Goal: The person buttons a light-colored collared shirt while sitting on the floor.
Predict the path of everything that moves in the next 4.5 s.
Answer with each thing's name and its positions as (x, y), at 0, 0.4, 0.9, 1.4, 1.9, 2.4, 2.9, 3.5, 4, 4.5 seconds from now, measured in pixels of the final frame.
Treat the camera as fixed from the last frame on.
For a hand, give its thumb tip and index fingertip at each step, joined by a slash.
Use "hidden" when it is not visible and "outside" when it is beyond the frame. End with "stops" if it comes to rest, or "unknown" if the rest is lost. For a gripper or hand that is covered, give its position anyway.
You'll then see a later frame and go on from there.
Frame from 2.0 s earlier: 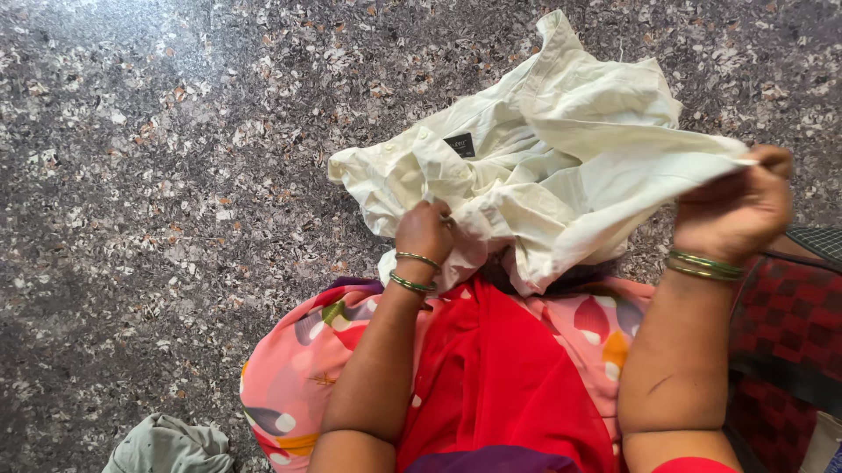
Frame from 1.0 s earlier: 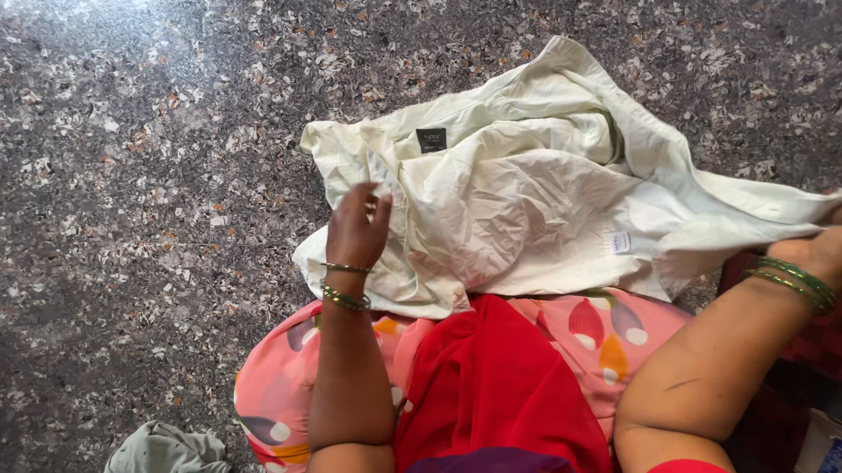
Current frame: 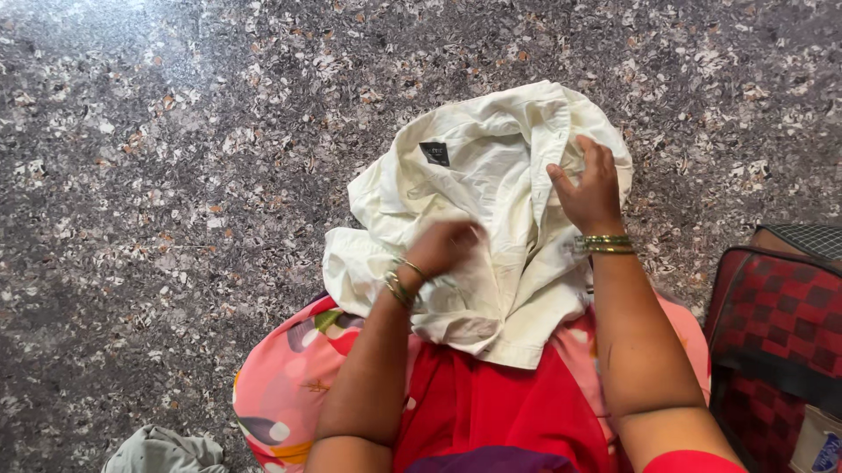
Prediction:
pale green collared button-up shirt: (489, 221) (485, 218) (514, 230) (514, 167) (496, 170) (486, 164) (577, 174) (552, 178) (562, 179) (583, 195)
left hand: (471, 249)/(473, 235) (410, 199)/(376, 179) (417, 256)/(425, 218) (395, 227)/(372, 155) (459, 253)/(421, 205) (360, 200)/(358, 162) (458, 272)/(475, 222) (444, 208)/(429, 191) (450, 214)/(424, 186) (431, 193)/(439, 186)
right hand: (549, 170)/(580, 139) (541, 169)/(562, 140) (645, 278)/(633, 285) (684, 178)/(728, 113) (616, 170)/(633, 157) (604, 157)/(606, 154) (811, 159)/(829, 148) (547, 185)/(559, 163) (527, 245)/(513, 238) (621, 330)/(618, 337)

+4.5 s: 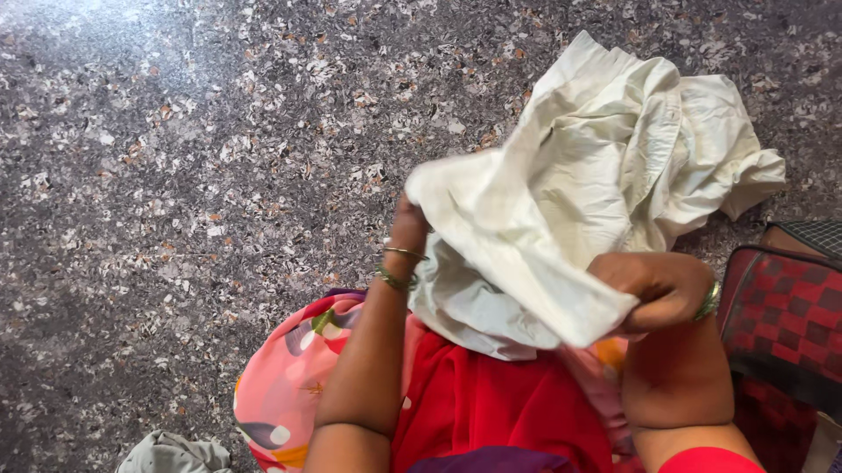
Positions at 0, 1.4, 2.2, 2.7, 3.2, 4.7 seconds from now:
pale green collared button-up shirt: (579, 191) (476, 240) (491, 212) (536, 295) (435, 132) (463, 119)
left hand: (427, 195)/(435, 187) (328, 232)/(328, 222) (274, 304)/(269, 272) (139, 251)/(112, 231) outside (484, 291)/(477, 268)
right hand: (619, 329)/(617, 336) (574, 184)/(573, 178) (671, 98)/(668, 103) (831, 164)/outside outside (810, 195)/(824, 181)

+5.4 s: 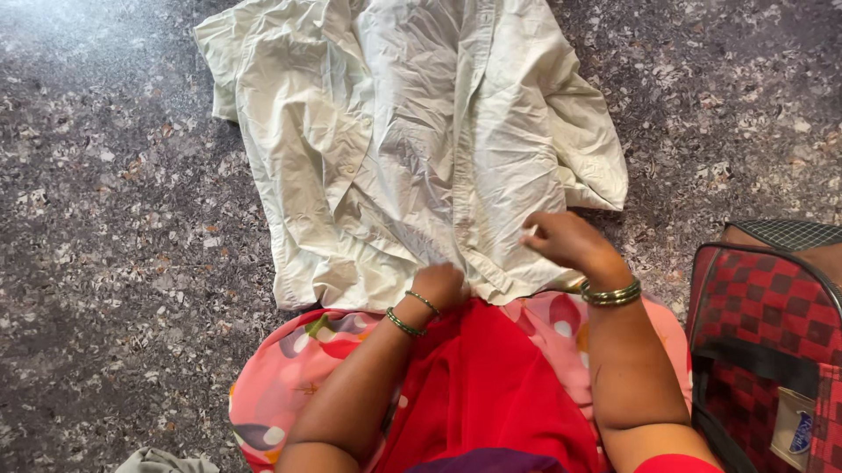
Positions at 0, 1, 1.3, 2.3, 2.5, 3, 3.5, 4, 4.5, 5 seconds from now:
pale green collared button-up shirt: (414, 138) (418, 135) (414, 134) (434, 103) (430, 102) (428, 109) (426, 103) (421, 96) (445, 108) (451, 112)
left hand: (473, 293)/(463, 282) (475, 296)/(482, 283) (462, 271)/(468, 254) (370, 192)/(353, 178) (377, 197)/(362, 181) (392, 214)/(379, 206) (409, 243)/(387, 225) (402, 239)/(380, 209) (383, 260)/(343, 227) (431, 220)/(422, 201)
right hand: (522, 245)/(526, 237) (640, 151)/(643, 149) (497, 206)/(503, 186) (489, 98)/(493, 67) (491, 94)/(496, 63) (410, 215)/(417, 182) (386, 139)/(390, 138) (452, 168)/(453, 151) (483, 235)/(479, 234) (518, 251)/(539, 229)

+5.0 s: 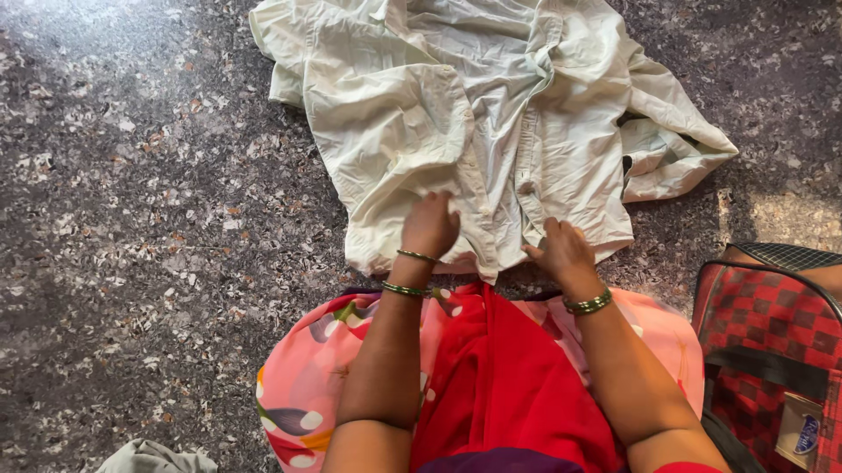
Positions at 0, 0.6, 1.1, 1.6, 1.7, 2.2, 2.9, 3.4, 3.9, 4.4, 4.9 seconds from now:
pale green collared button-up shirt: (480, 118) (482, 131) (481, 127) (482, 130) (483, 132) (478, 135) (480, 142) (477, 138) stops
left hand: (454, 214)/(446, 196) (454, 290)/(450, 285) (487, 262)/(485, 247) (496, 267)/(488, 256) (496, 264)/(485, 258) (490, 293)/(484, 267) (481, 241)/(480, 238) (476, 245)/(476, 241) (485, 241)/(481, 238) stops
right hand: (528, 251)/(548, 231) (550, 294)/(530, 280) (511, 227)/(524, 215) (539, 242)/(531, 237) (526, 268)/(521, 257) (514, 250)/(517, 227) (510, 229)/(514, 219) (499, 237)/(506, 232) (502, 241)/(502, 224) (506, 239)/(505, 225) (511, 232)/(505, 223)

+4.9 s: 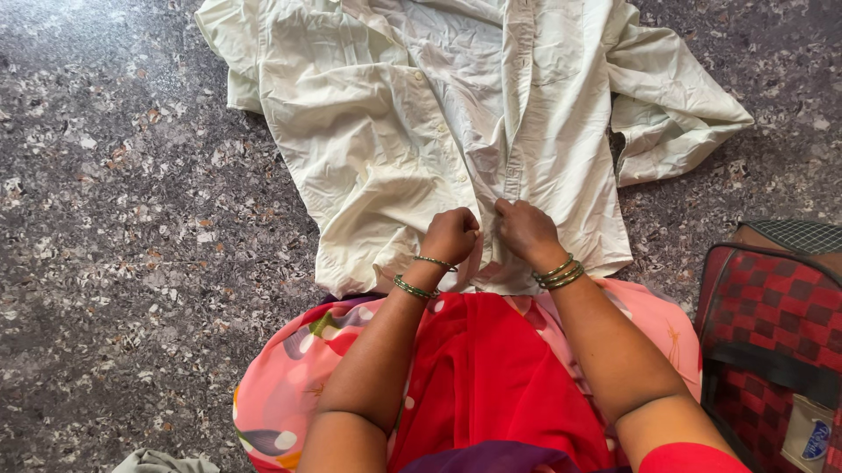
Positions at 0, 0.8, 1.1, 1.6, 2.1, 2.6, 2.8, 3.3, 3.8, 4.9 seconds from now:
right hand: (503, 220)/(497, 210) (507, 225)/(498, 215) (487, 222)/(499, 216) (494, 219)/(502, 189) (494, 221)/(498, 194) (494, 214)/(497, 203) (493, 215)/(495, 202) (481, 223)/(492, 206) (484, 223)/(493, 205) (485, 229)/(487, 202)

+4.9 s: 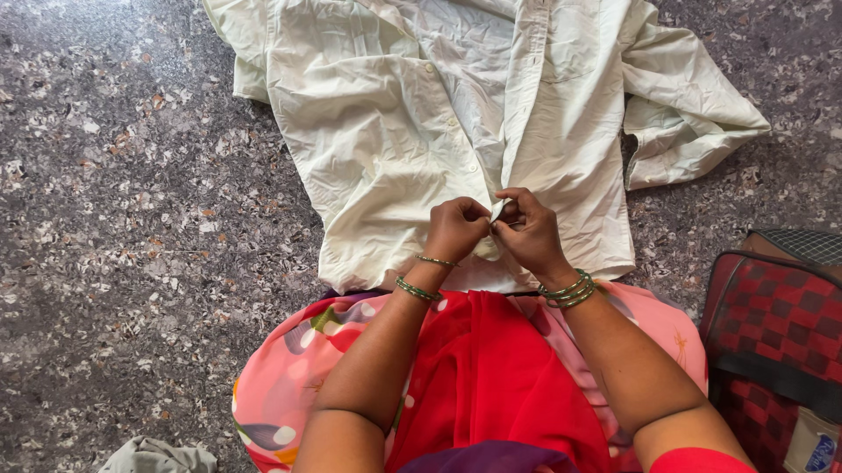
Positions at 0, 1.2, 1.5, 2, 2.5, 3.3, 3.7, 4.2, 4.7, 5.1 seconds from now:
left hand: (488, 219)/(486, 216) (489, 240)/(483, 233) (491, 260)/(487, 254) (490, 223)/(482, 226) (473, 221)/(476, 218) (490, 209)/(486, 205) (490, 209)/(489, 208) (487, 210)/(486, 208) (492, 212)/(484, 214) (488, 212)/(475, 216)
right hand: (493, 223)/(497, 195) (501, 231)/(502, 219) (489, 215)/(511, 209) (500, 221)/(504, 212) (501, 208)/(507, 203) (496, 210)/(507, 200) (496, 209)/(506, 202) (503, 209)/(507, 200) (491, 215)/(498, 198) (497, 212)/(499, 205)

